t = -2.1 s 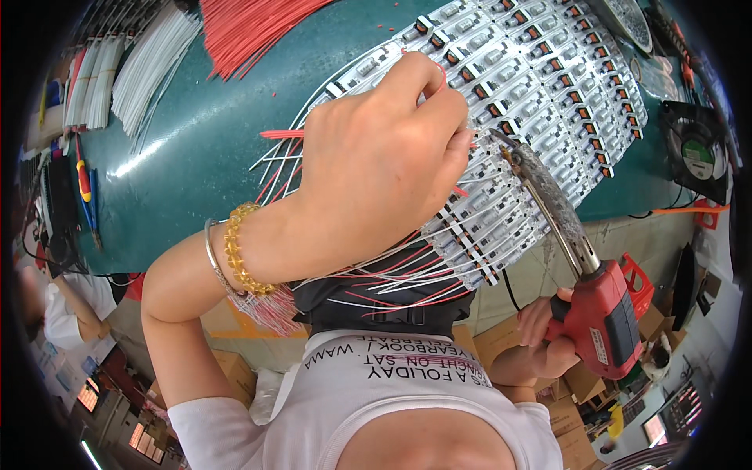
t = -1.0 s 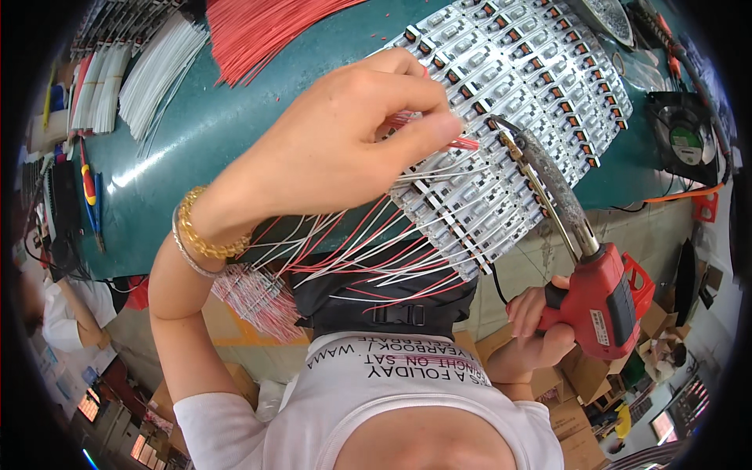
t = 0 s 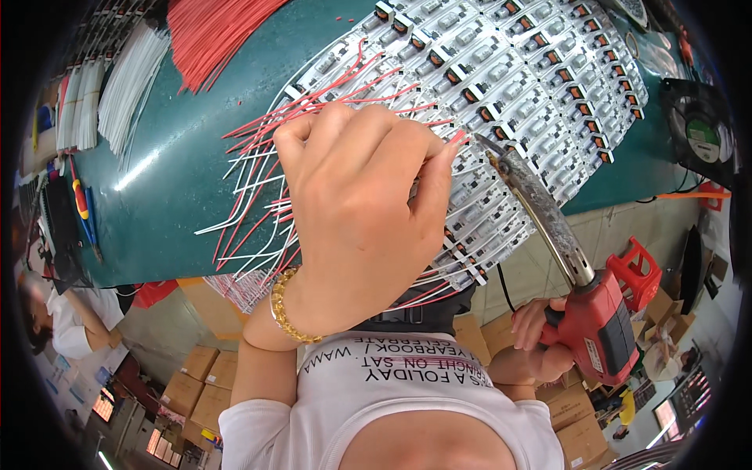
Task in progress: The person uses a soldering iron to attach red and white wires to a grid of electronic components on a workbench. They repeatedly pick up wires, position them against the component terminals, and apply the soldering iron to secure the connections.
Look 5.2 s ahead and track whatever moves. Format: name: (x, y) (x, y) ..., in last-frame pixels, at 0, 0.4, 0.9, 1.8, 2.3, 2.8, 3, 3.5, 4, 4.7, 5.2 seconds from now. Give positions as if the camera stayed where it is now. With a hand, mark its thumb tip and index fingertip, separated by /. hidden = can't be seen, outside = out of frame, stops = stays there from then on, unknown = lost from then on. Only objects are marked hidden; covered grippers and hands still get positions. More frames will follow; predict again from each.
red soldering gun: (586, 301) (594, 308) (606, 300) (589, 312) (591, 313) (598, 317) (593, 314) (592, 320) (590, 322) (612, 296) (610, 282)
small bunch of red wires: (418, 179) (425, 175) (411, 181) (440, 196) (444, 207) (454, 211) (447, 210) (461, 225) (464, 225) hidden hidden
left hand: (432, 148)/(425, 158) (433, 144)/(427, 158) (435, 157)/(431, 166) (451, 160)/(447, 175) (456, 177)/(455, 186) (462, 176)/(459, 184) (459, 175)/(456, 183) (475, 203)/(478, 208) (473, 193)/(477, 202) outside outside
right hand: (556, 378)/(548, 297) (562, 372)/(554, 291) (579, 376)/(574, 283) (569, 375)/(566, 293) (562, 386)/(558, 304) (575, 375)/(568, 304) (570, 376)/(567, 295) (575, 383)/(569, 307) (564, 380)/(560, 310) (588, 360)/(580, 283) (585, 347)/(580, 276)

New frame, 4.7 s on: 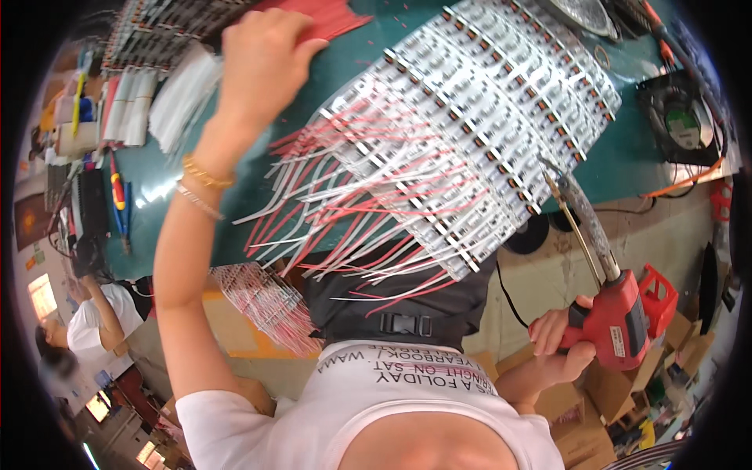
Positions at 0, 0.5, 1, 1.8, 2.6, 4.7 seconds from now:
red soldering gun: (611, 294) (607, 281) (612, 322) (593, 327) (605, 337) (588, 336)
small bunch of red wires: hidden (298, 32) (459, 222) (481, 211) (487, 237) hidden
left hand: (319, 40)/(310, 28) (318, 29)/(309, 31) (468, 211)/(462, 218) (477, 207)/(475, 213) (480, 230)/(478, 237) unknown
right hand: (592, 359)/(580, 287) (588, 347)/(579, 280) (588, 388)/(583, 310) (576, 379)/(564, 326) (583, 398)/(578, 329) (561, 389)/(564, 328)

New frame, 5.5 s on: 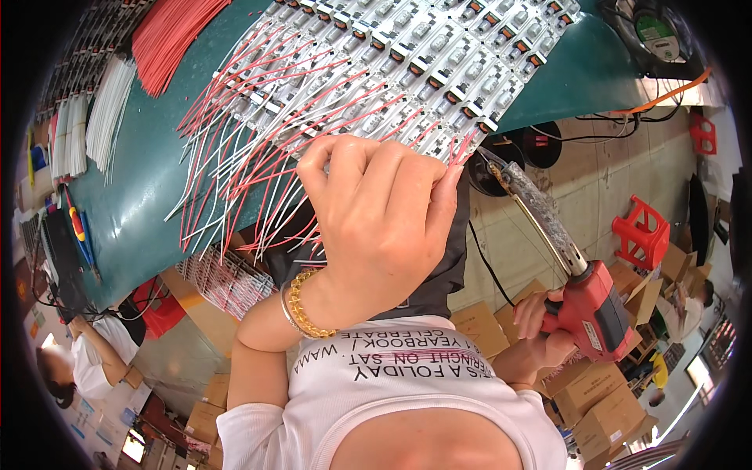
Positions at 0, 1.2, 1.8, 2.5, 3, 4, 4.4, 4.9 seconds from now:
red soldering gun: (583, 287) (615, 266) (652, 199) (494, 68) (511, 96) (492, 82) (486, 93) (512, 99)
white circuit board panel: (397, 49) (396, 52) (329, 104) stops
small bunch of red wires: (451, 167) (398, 134) (178, 206) (228, 71) stops
left hand: (438, 170)/(434, 177) (387, 139)/(380, 142) (176, 201)/(164, 202) (253, 53)/(234, 65) stops
right hand: (563, 349)/(552, 281) (589, 336)/(577, 251) (605, 304)/(622, 176) (506, 171)/(489, 119) (489, 205)/(495, 144) (472, 194)/(488, 124) (446, 201)/(479, 128) (477, 223)/(503, 136)

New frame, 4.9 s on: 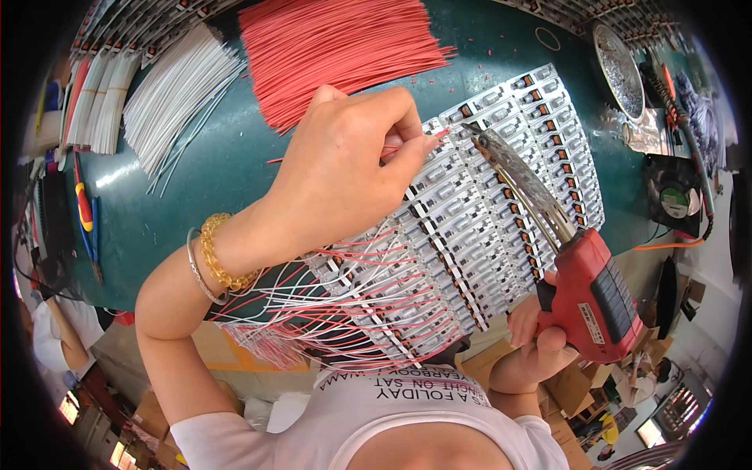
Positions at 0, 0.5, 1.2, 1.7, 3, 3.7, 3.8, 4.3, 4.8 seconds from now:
red soldering gun: (579, 263) (574, 258) (689, 280) (669, 265) (580, 270) (573, 272) (568, 268) (580, 281) (587, 296)
small bunch of red wires: (390, 147) (373, 142) (207, 78) (400, 156) (408, 167) (404, 166) (403, 166) (400, 169) (409, 174)
left hand: (423, 145)/(403, 146) (403, 143)/(383, 139) (192, 68)/(177, 87) (427, 145)/(409, 139) (418, 158)/(406, 159) (421, 158)/(408, 157) (420, 158)/(409, 156) (425, 160)/(416, 156) (424, 167)/(429, 161)
right hand: (550, 341)/(558, 273) (534, 338)/(553, 272) (648, 348)/(660, 264) (647, 340)/(632, 262) (558, 345)/(553, 285) (551, 349)/(544, 278) (546, 347)/(544, 280) (554, 356)/(548, 279) (567, 366)/(554, 288)

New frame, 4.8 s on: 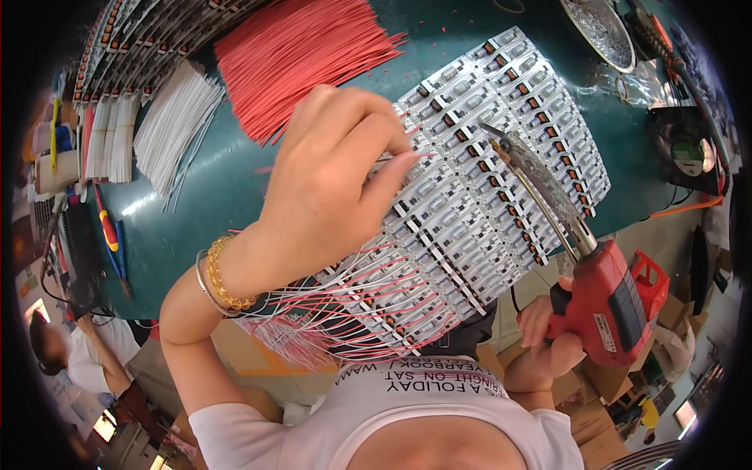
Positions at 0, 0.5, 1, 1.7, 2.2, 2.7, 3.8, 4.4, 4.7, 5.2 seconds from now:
red soldering gun: (595, 270) (576, 264) (583, 269) (599, 275) (598, 286) (579, 279) (583, 297) (587, 296) (590, 301) (574, 300)
small bunch of red wires: hidden hidden hidden (311, 56) (383, 175) (399, 180) (407, 189) (411, 193) (418, 192) (420, 204)
left hand: (392, 154)/(392, 147) (408, 152)/(403, 149) (415, 151)/(409, 149) (330, 53)/(311, 58) (404, 176)/(391, 175) (403, 180)/(392, 186) (420, 188)/(408, 198) (420, 185)/(409, 197) (419, 188)/(410, 197) (424, 200)/(417, 204)
right hand: (574, 351)/(561, 265) (558, 344)/(542, 278) (556, 352)/(551, 272) (575, 347)/(564, 268) (577, 356)/(564, 278) (563, 349)/(545, 284) (549, 362)/(553, 292) (555, 360)/(554, 296) (565, 368)/(556, 293) (555, 361)/(544, 301)

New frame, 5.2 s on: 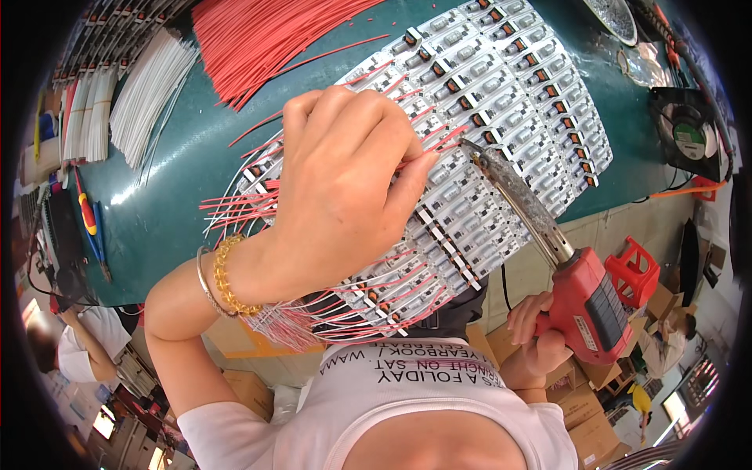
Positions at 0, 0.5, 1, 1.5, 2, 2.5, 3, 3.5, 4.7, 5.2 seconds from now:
red soldering gun: (576, 278) (590, 284) (577, 293) (576, 293) (579, 296) (592, 310) (571, 308) (574, 307) (576, 314) (571, 307)
small bunch of red wires: (405, 163) (413, 153) (422, 182) (422, 181) (421, 181) (429, 200) (428, 203) (427, 202) (439, 230) (439, 228)
left hand: (410, 161)/(402, 162) (409, 154)/(413, 149) (430, 172)/(420, 188) (431, 172)/(421, 188) (430, 170)/(423, 182) (447, 187)/(434, 202) (442, 187)/(430, 205) (445, 185)/(432, 202) (451, 209)/(448, 216) (452, 207)/(448, 216)
right hand: (555, 345)/(541, 279) (569, 354)/(554, 273) (560, 358)/(546, 287) (549, 357)/(541, 291) (551, 362)/(545, 287) (570, 373)/(560, 294) (546, 363)/(547, 304) (545, 363)/(549, 297) (549, 372)/(543, 307) (545, 368)/(548, 302)

